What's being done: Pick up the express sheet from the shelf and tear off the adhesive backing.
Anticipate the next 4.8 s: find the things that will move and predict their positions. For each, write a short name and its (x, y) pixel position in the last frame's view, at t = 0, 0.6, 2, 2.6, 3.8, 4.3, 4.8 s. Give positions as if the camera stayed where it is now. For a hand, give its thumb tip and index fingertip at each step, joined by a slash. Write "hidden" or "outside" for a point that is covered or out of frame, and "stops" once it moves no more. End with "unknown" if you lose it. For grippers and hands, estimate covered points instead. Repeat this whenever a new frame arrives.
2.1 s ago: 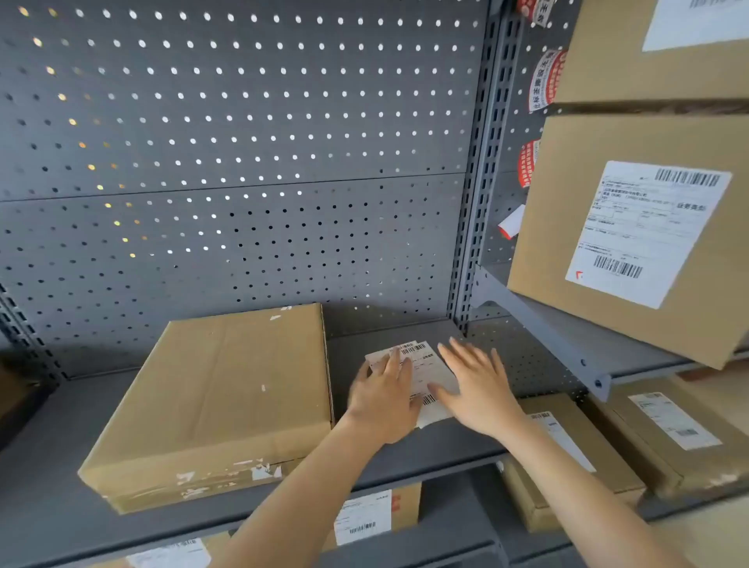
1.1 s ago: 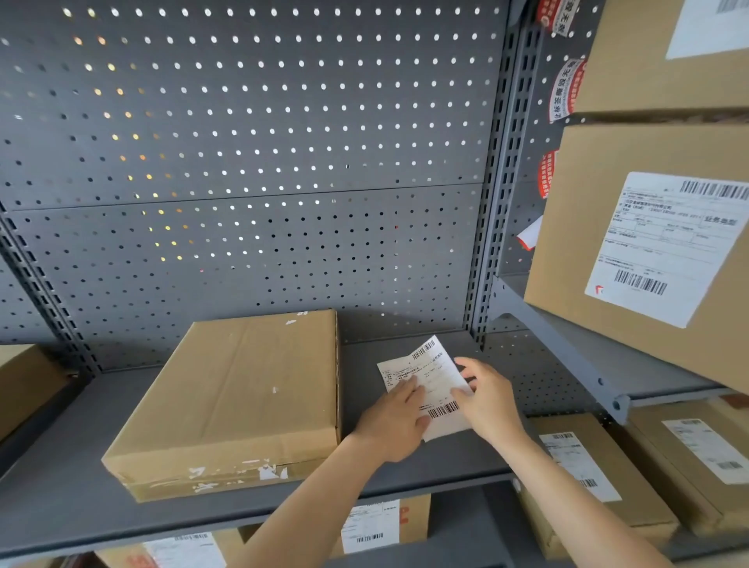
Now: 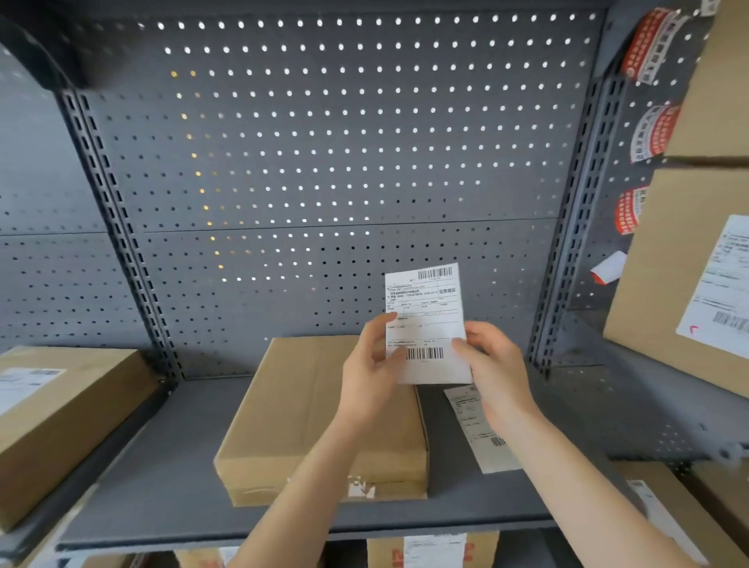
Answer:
white printed express label: (427, 323) (293, 337) (298, 331) (313, 356) (311, 353) (309, 354) (315, 347)
glossy white backing paper: hidden hidden hidden hidden (344, 360) (356, 356) (349, 345)
left hand: (402, 350)/(402, 318) (274, 361)/(281, 336) (285, 355)/(289, 331) (308, 362)/(309, 334) (290, 350)/(300, 356) (277, 341)/(287, 349) (290, 338)/(297, 346)
right hand: (455, 344)/(451, 328) (337, 353)/(334, 354) (348, 376)/(340, 383) (351, 366)/(343, 371) (366, 369)/(359, 372) (387, 360)/(377, 361) (338, 353)/(339, 355)

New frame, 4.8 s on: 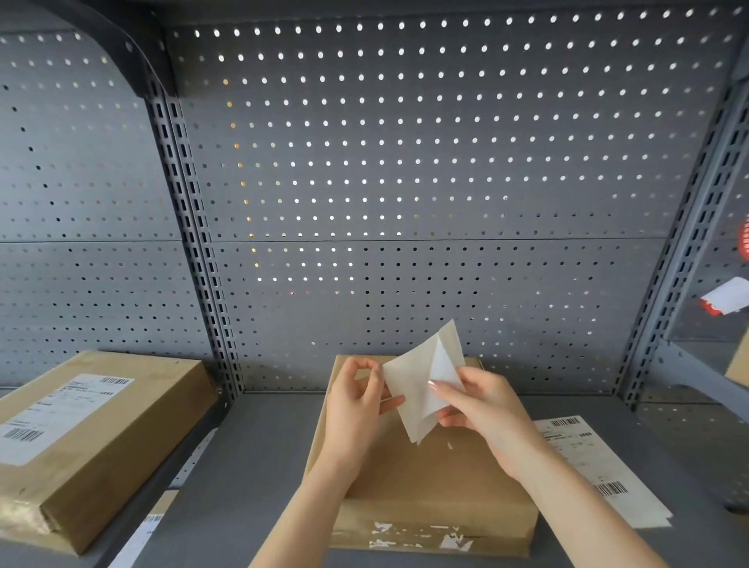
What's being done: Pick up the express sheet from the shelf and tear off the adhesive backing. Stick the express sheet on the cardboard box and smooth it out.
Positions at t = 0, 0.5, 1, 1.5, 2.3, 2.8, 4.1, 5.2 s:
white printed express label: (411, 377) (409, 374) (404, 376) (401, 372) (395, 360) (389, 356) (410, 348) (403, 352)
glossy white backing paper: (442, 375) (459, 384) (481, 381) (495, 371) (499, 363) (508, 362) (526, 429) hidden
left hand: (376, 363)/(383, 372) (381, 370)/(383, 375) (364, 371)/(363, 377) (356, 366)/(357, 373) (346, 362)/(344, 366) (338, 362)/(338, 365) (367, 360)/(371, 366) (382, 379)/(380, 376)
right hand: (432, 383)/(430, 385) (469, 387)/(464, 391) (501, 386)/(501, 394) (525, 383)/(523, 385) (538, 385)/(535, 384) (554, 387)/(551, 390) (547, 438)/(555, 409) (402, 347)/(398, 366)

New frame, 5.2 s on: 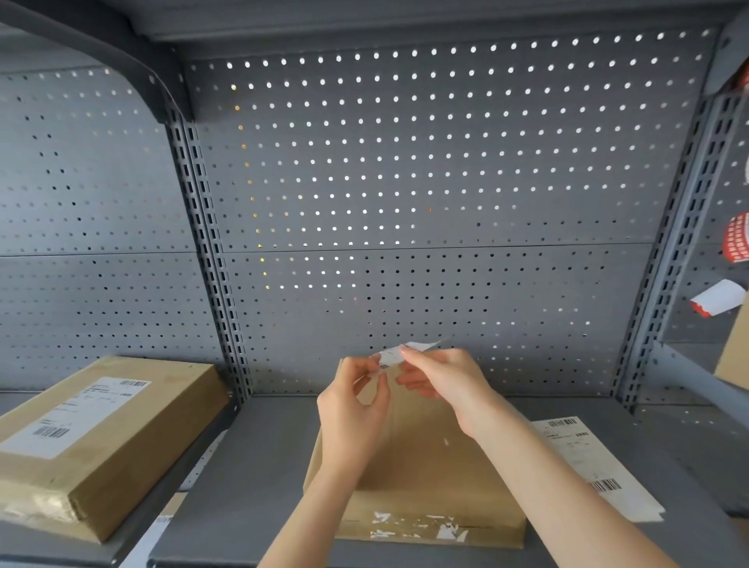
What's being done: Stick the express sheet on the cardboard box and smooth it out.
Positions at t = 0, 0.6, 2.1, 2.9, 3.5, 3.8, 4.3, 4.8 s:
white printed express label: (400, 353) (401, 354) (412, 376) (411, 387) (411, 387) (411, 388) (411, 389) (410, 394)
left hand: (381, 378)/(379, 374) (407, 391)/(385, 367) (378, 393)/(375, 383) (380, 407)/(375, 396) (381, 411)/(373, 396) (392, 429)/(376, 399) (393, 433)/(375, 399) (393, 431)/(376, 390)
right hand: (400, 347)/(396, 365) (415, 365)/(408, 371) (434, 405)/(442, 404) (425, 429)/(442, 419) (425, 430)/(439, 418) (425, 430)/(440, 418) (425, 426)/(443, 412) (427, 427)/(440, 400)

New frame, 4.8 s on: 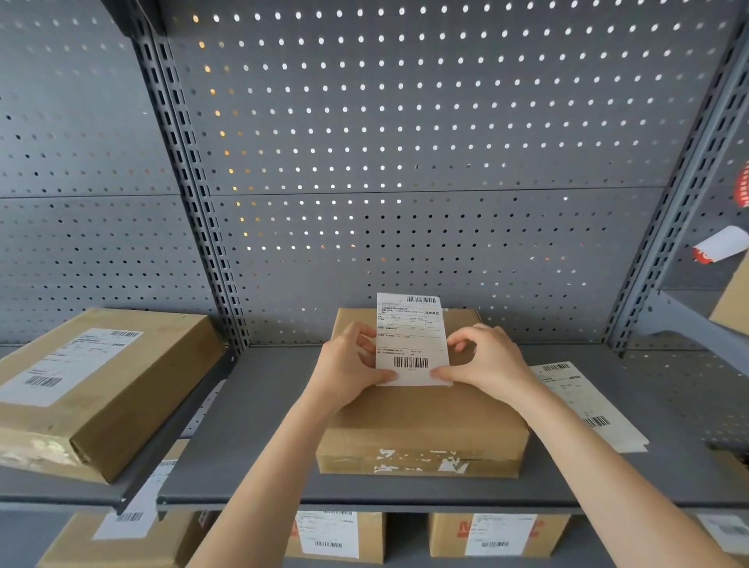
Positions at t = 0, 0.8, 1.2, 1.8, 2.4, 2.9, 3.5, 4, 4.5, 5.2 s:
left hand: (395, 375)/(377, 336) (393, 358)/(378, 329) (394, 357)/(379, 329) (391, 347)/(378, 324) (390, 341)/(379, 320) (385, 336)/(375, 311) (387, 334)/(382, 310) (386, 328)/(384, 305) (386, 325)/(387, 312) (385, 317)/(386, 313)
right hand: (429, 370)/(441, 346) (423, 356)/(436, 336) (423, 355)/(436, 335) (422, 344)/(433, 329) (422, 341)/(432, 326) (423, 338)/(433, 323) (422, 331)/(433, 320) (424, 329)/(431, 318) (421, 324)/(431, 318) (421, 318)/(431, 318)

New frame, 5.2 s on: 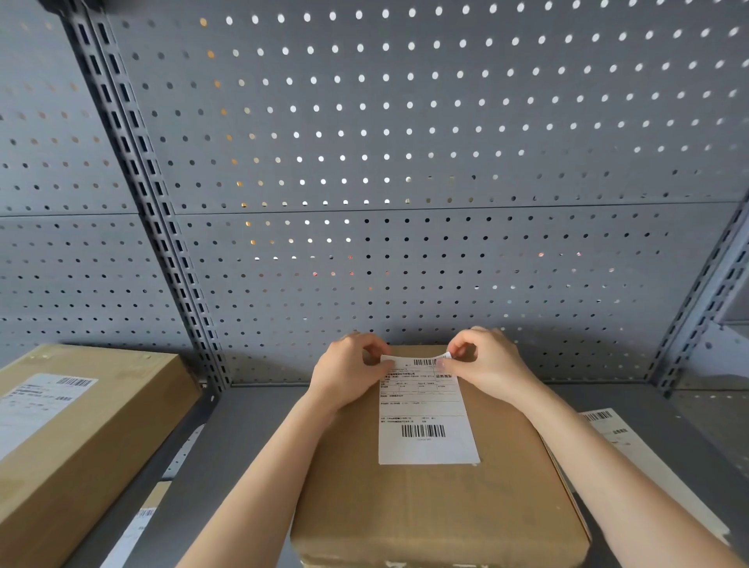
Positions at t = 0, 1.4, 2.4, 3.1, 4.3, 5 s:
left hand: (391, 358)/(391, 353) (414, 373)/(414, 342) (408, 377)/(401, 344) (414, 396)/(412, 356) (414, 426)/(409, 374) (418, 429)/(410, 380)
right hand: (435, 360)/(447, 360) (420, 380)/(412, 344) (417, 384)/(439, 343) (425, 399)/(423, 355) (440, 428)/(428, 379) (436, 431)/(432, 386)

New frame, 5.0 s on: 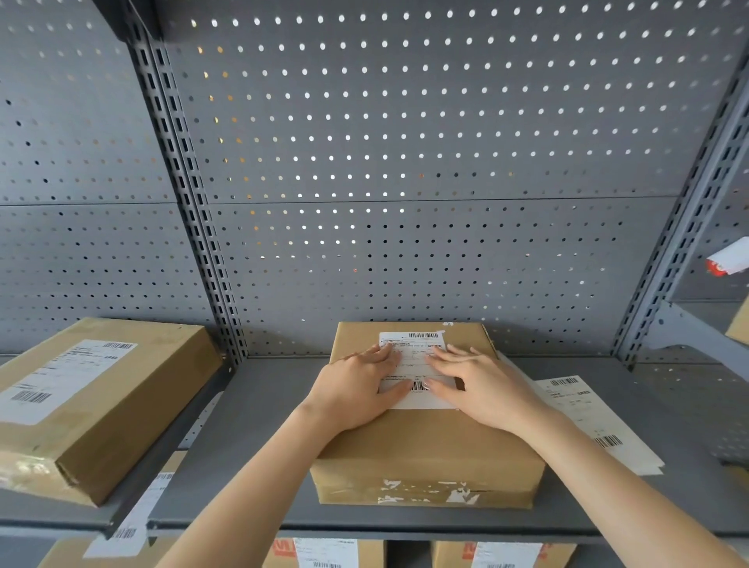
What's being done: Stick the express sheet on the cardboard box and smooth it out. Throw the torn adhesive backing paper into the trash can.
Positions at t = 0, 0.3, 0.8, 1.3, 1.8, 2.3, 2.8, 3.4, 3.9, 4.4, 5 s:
left hand: (409, 378)/(403, 343) (407, 383)/(399, 344) (408, 392)/(399, 346) (408, 388)/(398, 347) (410, 393)/(397, 352) (418, 391)/(395, 351) (397, 388)/(393, 349) (386, 354)/(389, 329) (403, 355)/(406, 327) (380, 351)/(373, 325) (438, 345)/(435, 323)
right hand: (423, 379)/(421, 348) (426, 385)/(422, 350) (430, 391)/(425, 351) (430, 387)/(428, 349) (430, 408)/(426, 364) (424, 389)/(437, 347) (446, 384)/(436, 352) (443, 357)/(435, 330) (416, 358)/(414, 327) (429, 350)/(435, 324) (478, 352)/(478, 327)

